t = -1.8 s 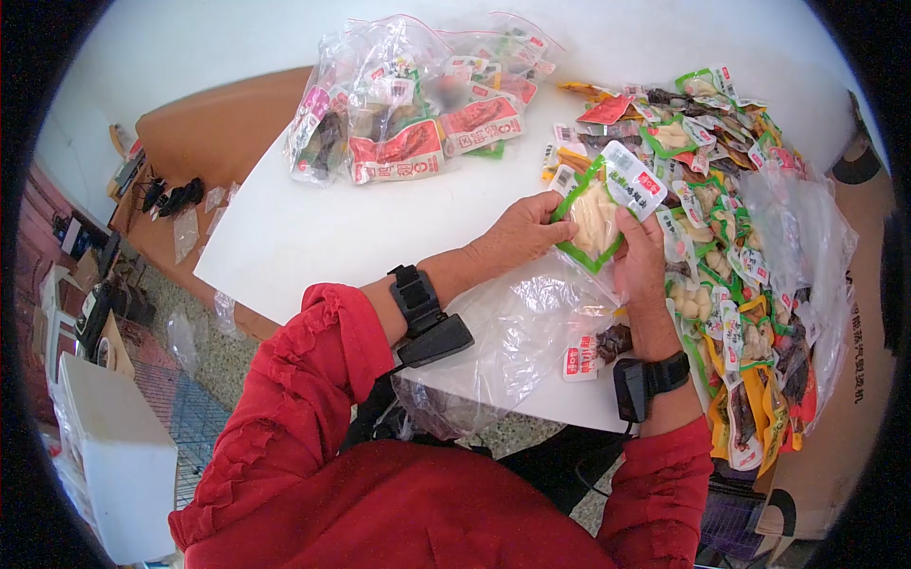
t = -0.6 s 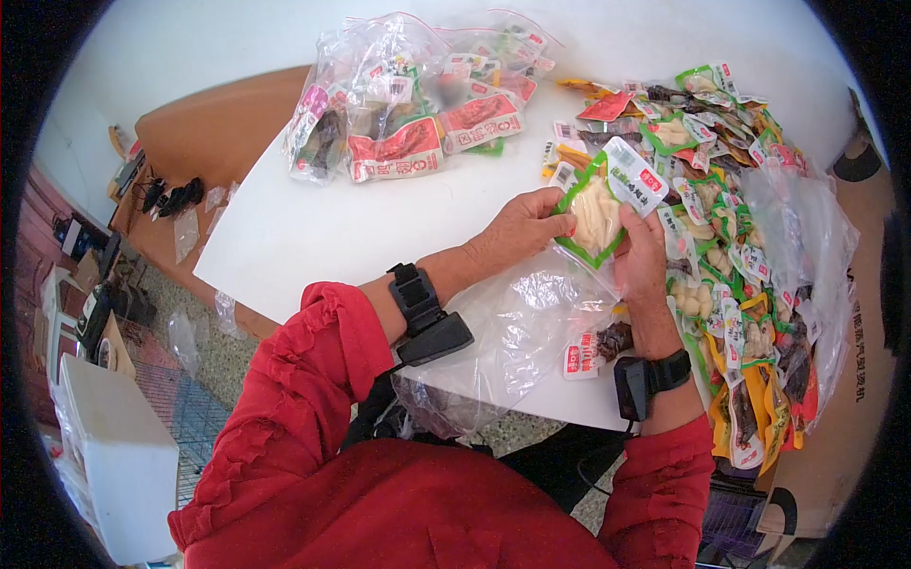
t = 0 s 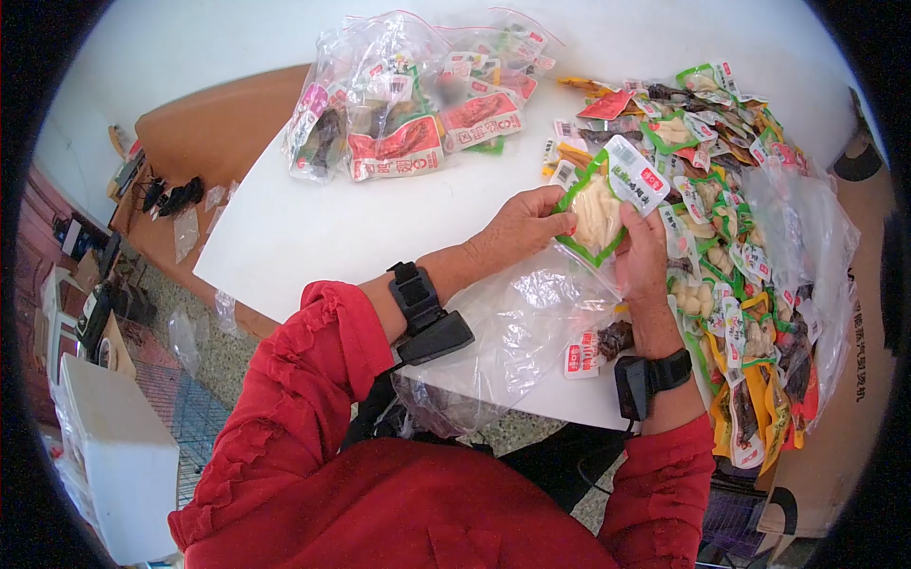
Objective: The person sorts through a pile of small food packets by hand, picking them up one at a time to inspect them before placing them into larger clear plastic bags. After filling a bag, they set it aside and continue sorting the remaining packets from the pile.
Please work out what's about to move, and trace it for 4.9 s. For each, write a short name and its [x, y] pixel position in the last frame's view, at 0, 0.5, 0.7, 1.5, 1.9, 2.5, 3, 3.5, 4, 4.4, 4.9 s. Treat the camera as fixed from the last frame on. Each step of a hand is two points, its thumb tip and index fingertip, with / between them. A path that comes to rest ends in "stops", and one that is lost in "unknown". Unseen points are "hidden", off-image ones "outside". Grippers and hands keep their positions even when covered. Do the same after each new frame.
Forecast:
green-edged packet of pale food: [606, 203] [614, 202] [611, 205] [554, 256] [515, 310] stops
yellow-edged packet of brown meat: hidden [614, 306] [614, 306] [614, 306] [614, 306] [614, 306] [614, 306] [609, 238] [598, 171] [586, 200] [573, 216]
clear plastic zip bag: [510, 330] [504, 316] [503, 317] [506, 316] [511, 317] [503, 315] [502, 313] [505, 292] [509, 299] [505, 322] [501, 330]
left hand: [577, 218]/[581, 213] [562, 232]/[559, 215] [553, 233]/[554, 224] [562, 212]/[560, 203] [561, 206]/[560, 196] [556, 200]/[546, 201] [544, 193]/[540, 193] [512, 156]/[515, 157] [528, 173]/[535, 168] [567, 200]/[567, 187] [563, 192]/[570, 185]
right hand: [629, 204]/[623, 184] [637, 202]/[640, 184] [625, 206]/[635, 181] [604, 218]/[594, 191] [574, 255]/[561, 249] [650, 207]/[649, 189] [661, 212]/[660, 201] [571, 298]/[576, 279] [647, 153]/[650, 152] [642, 172]/[630, 170] [586, 201]/[579, 191]

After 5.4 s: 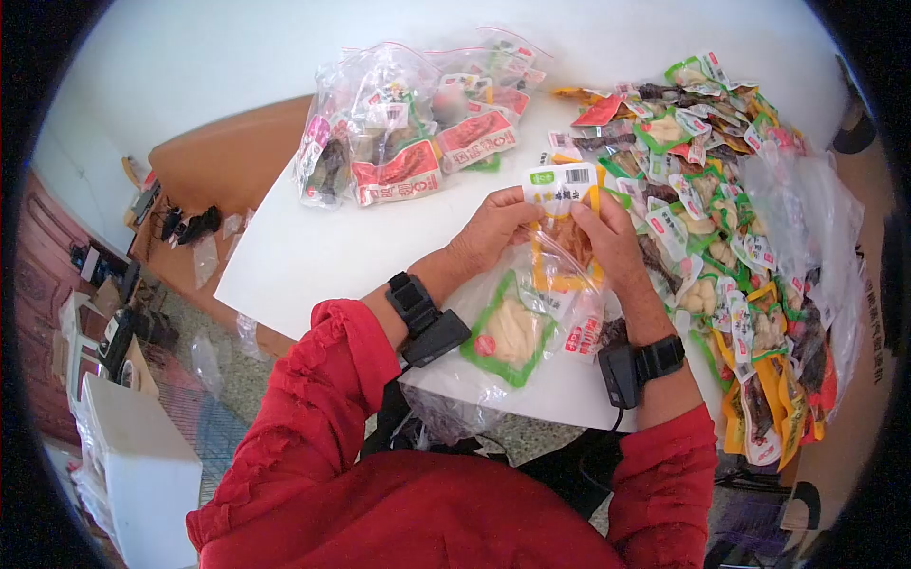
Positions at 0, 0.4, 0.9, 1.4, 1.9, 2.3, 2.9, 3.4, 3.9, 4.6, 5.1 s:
yellow-edged packet of brown meat: [564, 228] [563, 224] [566, 224] [565, 224] [567, 224] [575, 218] [574, 218] [583, 211] stops
left hand: [542, 206]/[555, 201] [540, 191]/[551, 201] [543, 205]/[554, 204] [544, 212]/[557, 203] [543, 214]/[557, 204] [551, 219]/[564, 211] [554, 218]/[565, 213] [560, 230]/[575, 215] [559, 235]/[574, 220] stops
right hand: [577, 207]/[571, 205] [576, 205]/[574, 206] [579, 203]/[573, 205] [580, 203]/[577, 207] [584, 201]/[577, 202] [592, 196]/[585, 201] [597, 193]/[589, 203] [607, 188]/[596, 195] [609, 188]/[598, 192] stops

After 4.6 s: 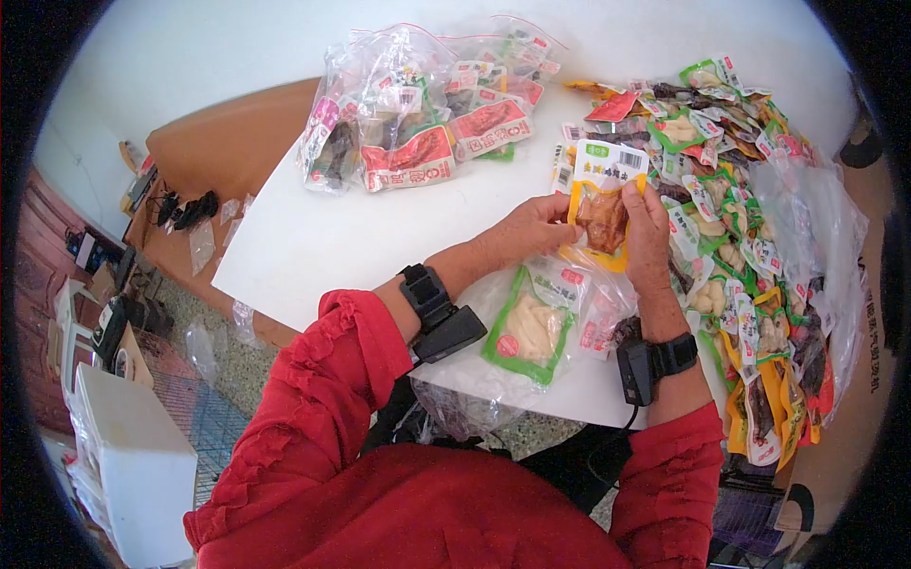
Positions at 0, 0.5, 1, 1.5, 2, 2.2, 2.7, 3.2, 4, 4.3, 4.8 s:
yellow-edged packet of brown meat: [604, 206] [602, 205] [600, 204] [600, 204] [579, 172] [582, 172] [593, 170] [592, 171] [593, 183] [595, 188] [595, 192]
left hand: [579, 233]/[592, 214] [581, 231]/[591, 219] [581, 229]/[590, 215] [580, 231]/[591, 214] [570, 209]/[576, 195] [575, 205]/[571, 196] [587, 222]/[585, 204] [571, 198]/[562, 200] [564, 192]/[570, 190] [565, 196]/[567, 201] [568, 196]/[569, 204]
right hand: [631, 185]/[617, 191] [636, 183]/[618, 187] [617, 191]/[614, 194] [629, 188]/[615, 186] [618, 191]/[621, 165] [593, 202]/[596, 169] [618, 188]/[593, 177] [618, 191]/[599, 180] [612, 190]/[594, 188] [618, 189]/[602, 190] [617, 193]/[606, 182]

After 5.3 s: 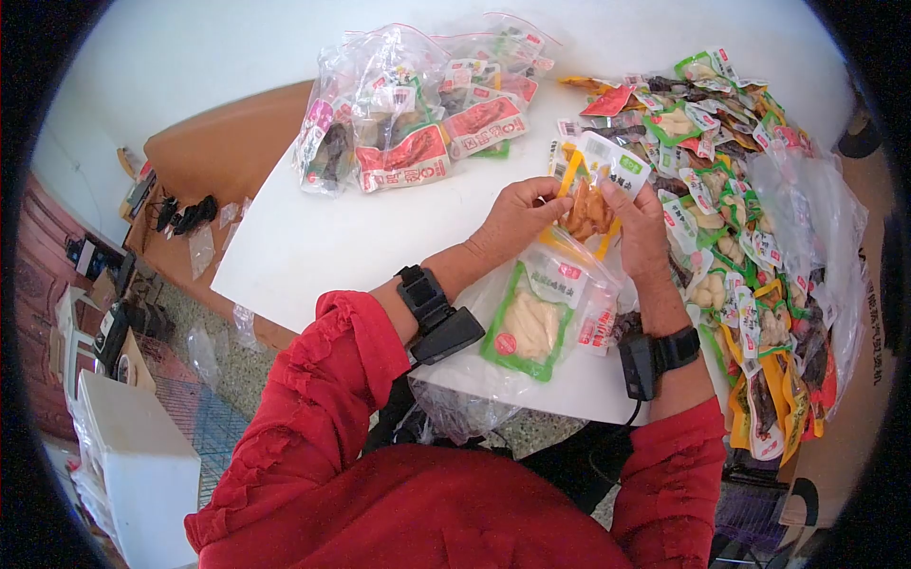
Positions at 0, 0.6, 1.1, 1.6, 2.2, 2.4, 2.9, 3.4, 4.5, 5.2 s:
yellow-edged packet of brown meat: [595, 195] [594, 198] [593, 196] [594, 197] [594, 198] [595, 198] [613, 178] [553, 229] [475, 317] [475, 317]
clear plastic zip bag: [520, 326] [519, 326] [519, 325] [519, 326] [517, 326] [519, 327] [513, 310] [508, 308] [498, 307] [508, 305]
left hand: [569, 203]/[569, 208] [570, 207]/[570, 213] [566, 199]/[567, 210] [566, 200]/[567, 209] [565, 200]/[568, 208] [565, 201]/[566, 209] [559, 196]/[564, 181] [559, 201]/[555, 196] [540, 201]/[535, 200] [543, 205]/[537, 201]
right hand: [609, 185]/[603, 172] [612, 187]/[606, 172] [643, 178]/[626, 173] [640, 179]/[630, 172] [641, 177]/[628, 169] [630, 180]/[619, 169] [658, 180]/[665, 155] [601, 201]/[592, 169] [648, 187]/[647, 170] [622, 201]/[620, 193]

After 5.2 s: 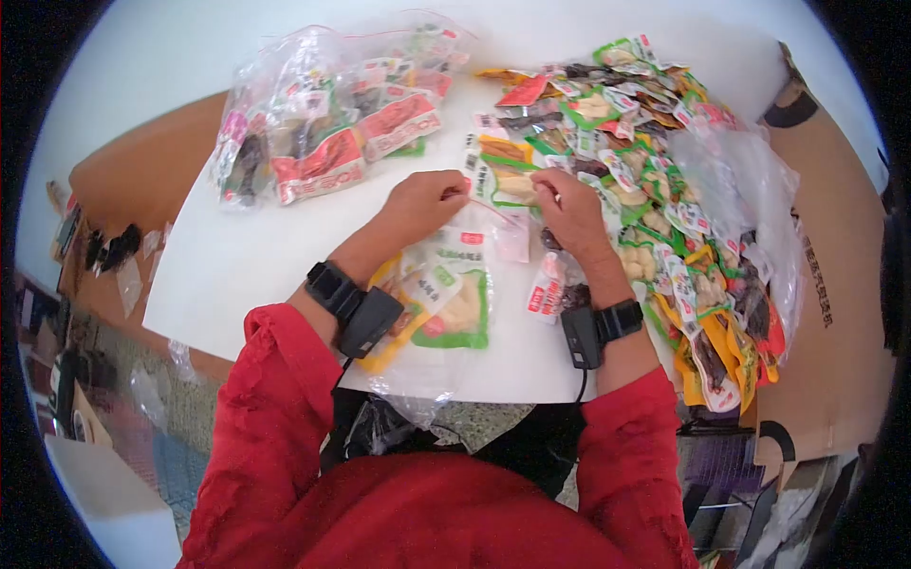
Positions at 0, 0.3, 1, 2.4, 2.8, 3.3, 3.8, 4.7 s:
clear plastic zip bag: [438, 303] [440, 301] [439, 302] [459, 319] [458, 309] [448, 328] stops
small green packet with white label: hidden hidden hidden hidden [630, 176] [589, 143] [491, 175] [512, 187]
left hand: [463, 199]/[457, 196] [463, 200]/[458, 199] [470, 193]/[462, 196] [486, 232]/[479, 223] [479, 201]/[478, 201] [497, 198]/[510, 203] [477, 174]/[492, 160] [506, 209]/[512, 182]
right hand: [543, 187]/[541, 180] [547, 192]/[548, 186] [547, 193]/[547, 191] [587, 181]/[586, 172] [645, 185]/[652, 165] [627, 158]/[625, 151] [511, 213]/[502, 191] [549, 163]/[532, 163]

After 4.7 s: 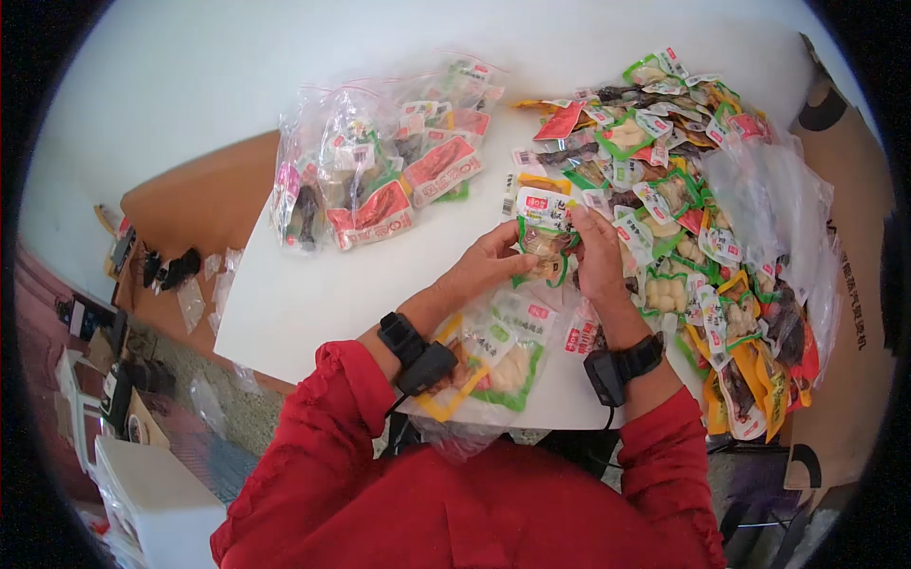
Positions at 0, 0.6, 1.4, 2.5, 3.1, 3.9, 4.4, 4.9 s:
left hand: [538, 261]/[545, 231] [525, 249]/[534, 239] [520, 244]/[529, 233] [517, 237]/[518, 240] stops

